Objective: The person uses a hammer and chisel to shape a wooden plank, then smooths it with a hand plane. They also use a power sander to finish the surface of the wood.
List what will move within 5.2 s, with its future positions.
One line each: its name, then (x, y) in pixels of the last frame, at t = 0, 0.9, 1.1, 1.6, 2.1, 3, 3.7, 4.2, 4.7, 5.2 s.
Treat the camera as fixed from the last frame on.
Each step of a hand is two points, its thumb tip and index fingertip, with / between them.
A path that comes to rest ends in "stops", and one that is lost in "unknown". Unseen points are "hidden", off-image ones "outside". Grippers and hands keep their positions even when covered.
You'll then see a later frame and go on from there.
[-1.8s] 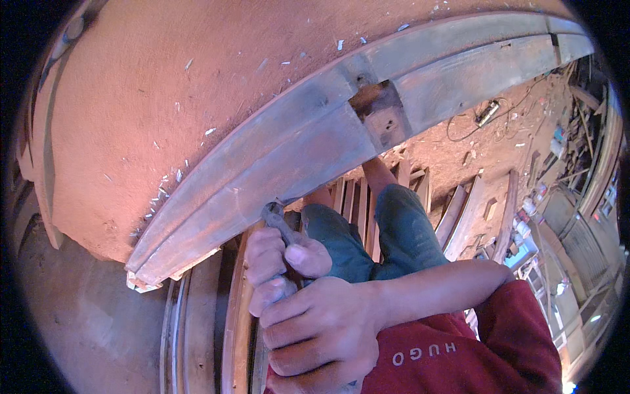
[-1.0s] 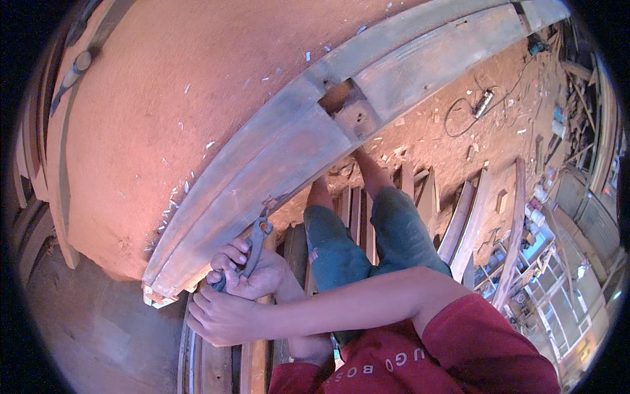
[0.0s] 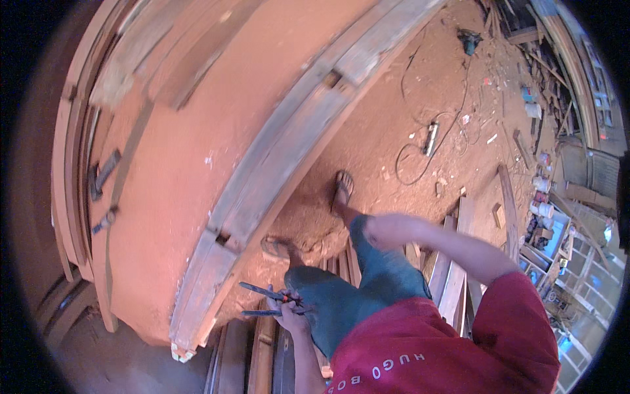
long-handled metal pincers: (278, 302) (412, 168) (408, 123) (410, 30) (408, 22) (399, 34) (353, 146) (396, 141) outside outside
left hand: (293, 304)/(270, 286) (412, 182)/(391, 165) (409, 139)/(395, 126) (414, 41)/(403, 33) (408, 33)/(399, 28) (406, 44)/(401, 42) (340, 140)/(338, 147) (402, 133)/(369, 132) (461, 12)/outside outside
right hand: (370, 240)/(371, 238) (417, 166)/(407, 135) (420, 134)/(400, 101) (437, 48)/(413, 14) (440, 30)/(417, 3) (443, 32)/(423, 23) (401, 106)/(373, 91) (451, 116)/(451, 115) (504, 2)/outside outside

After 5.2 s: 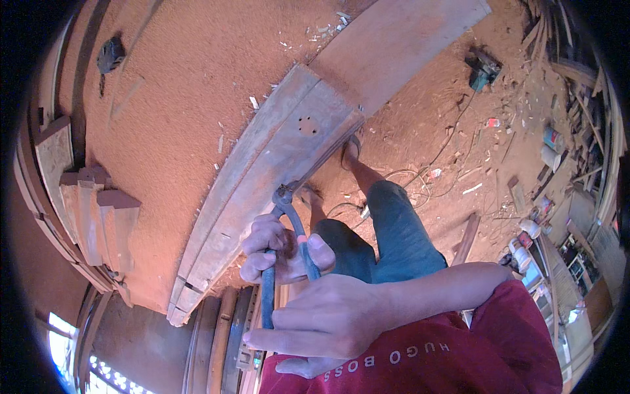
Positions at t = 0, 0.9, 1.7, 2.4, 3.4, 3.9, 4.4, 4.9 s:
long-handled metal pincers: (290, 251) (288, 240) (273, 239) (236, 299) (255, 254) (296, 226) (108, 102) (91, 116)
left hand: (320, 236)/(265, 256) (282, 215)/(275, 236) (261, 262)/(251, 272) (229, 319)/(220, 304) (273, 313)/(265, 298) (309, 290)/(294, 278) (93, 150)/(79, 134) (197, 217)/(185, 204)
right hand: (284, 360)/(248, 335) (282, 364)/(278, 334) (241, 330)/(237, 320) (293, 322)/(297, 318) (554, 348)/(569, 223) (435, 181)/(437, 171) (461, 202)/(464, 193) (399, 169)/(401, 125)

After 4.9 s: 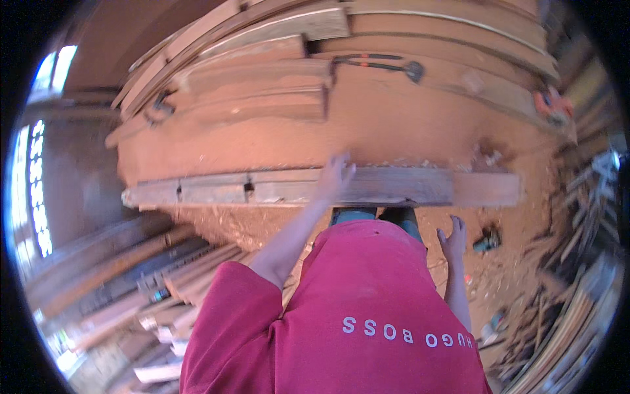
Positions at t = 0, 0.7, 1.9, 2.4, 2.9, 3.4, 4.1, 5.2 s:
long notched wooden plank: (285, 187) (279, 187) (282, 191) (281, 204) (258, 200) (247, 197) (238, 210) (188, 200)
left hand: (353, 168)/(347, 156) (332, 260)/(326, 258) (322, 182)/(303, 209) (339, 205)/(327, 207) (302, 206)/(297, 203) (263, 226)/(283, 206) (219, 331)/(213, 282) (187, 365)/(164, 320)
right hand: (439, 232)/(453, 216) (434, 205)/(432, 162) (436, 206)/(433, 180) (467, 216)/(468, 197) (437, 224)/(436, 201) (401, 233)/(395, 206) (398, 390)/outside outside

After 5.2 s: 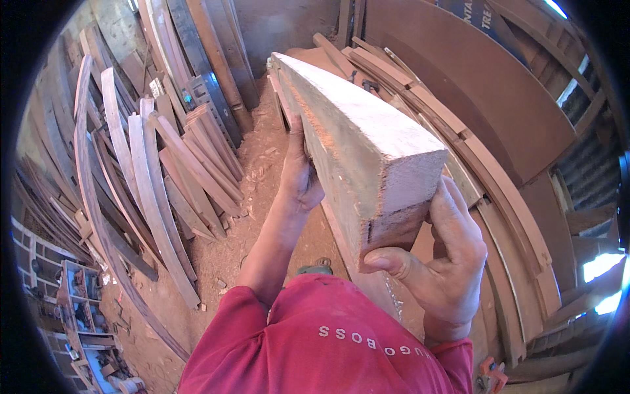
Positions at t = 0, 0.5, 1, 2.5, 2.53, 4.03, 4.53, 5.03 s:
long notched wooden plank: (330, 128) (302, 147) (326, 174) (326, 189) stops
orange corded electric planer: (491, 375) (491, 375) (491, 375) (491, 375) (491, 375) (491, 375) (491, 373) outside
left hand: (291, 120)/(333, 111) (279, 135)/(319, 130) (331, 204)/(361, 220) (286, 260)/(287, 268) (286, 260)/(287, 267) (345, 324)/(335, 319) (335, 387)/(328, 379) outside
right hand: (354, 281)/(406, 171) (356, 275)/(404, 170) (376, 281)/(398, 250) (366, 288)/(376, 281) (366, 288)/(376, 280) outside (497, 380)/(504, 374) outside

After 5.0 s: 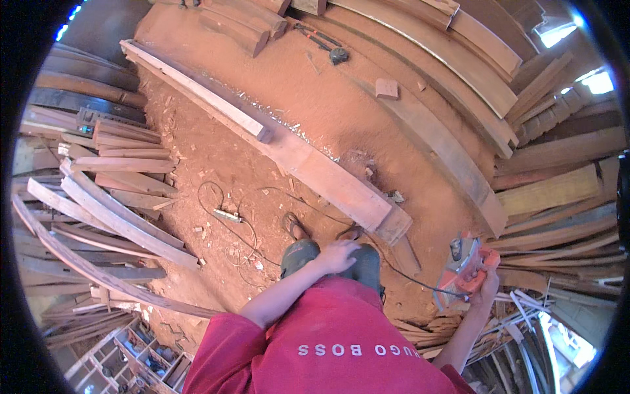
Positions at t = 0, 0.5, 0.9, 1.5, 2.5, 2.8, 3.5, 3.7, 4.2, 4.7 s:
orange corded electric planer: (467, 270) (382, 276) (292, 186) (239, 118) (180, 75) (163, 64) (229, 108) (251, 125) (198, 84) (160, 63)
left hand: (353, 262)/(358, 247) (296, 261)/(299, 255) (149, 239)/(154, 246) (235, 262)/(237, 271) (204, 224)/(207, 234) (187, 194)/(192, 201) (213, 231)/(214, 239) (216, 225)/(217, 232) (201, 225)/(202, 233) (169, 182)/(169, 190)
right hand: (487, 263)/(482, 260) (432, 298)/(425, 293) (316, 158)/(309, 165) (236, 111)/(243, 124) (171, 70)/(181, 80) (149, 55)/(155, 61) (226, 106)/(239, 117) (252, 124)/(265, 135) (191, 82)/(201, 90) (152, 60)/(162, 63)

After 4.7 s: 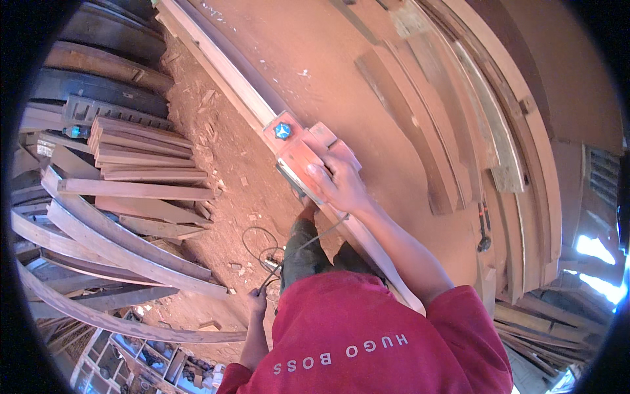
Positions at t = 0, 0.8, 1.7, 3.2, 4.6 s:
orange corded electric planer: (309, 160) (220, 66) (411, 294) (337, 201) (176, 8)
left hand: (265, 286)/(266, 295) (247, 259)/(250, 261) (300, 320)/(297, 319) (256, 297)/(255, 299) (168, 194)/(171, 201)
right hand: (310, 169)/(316, 166) (200, 46)/(209, 54) (412, 299)/(407, 293) (339, 211)/(340, 195) (163, 4)/(175, 10)

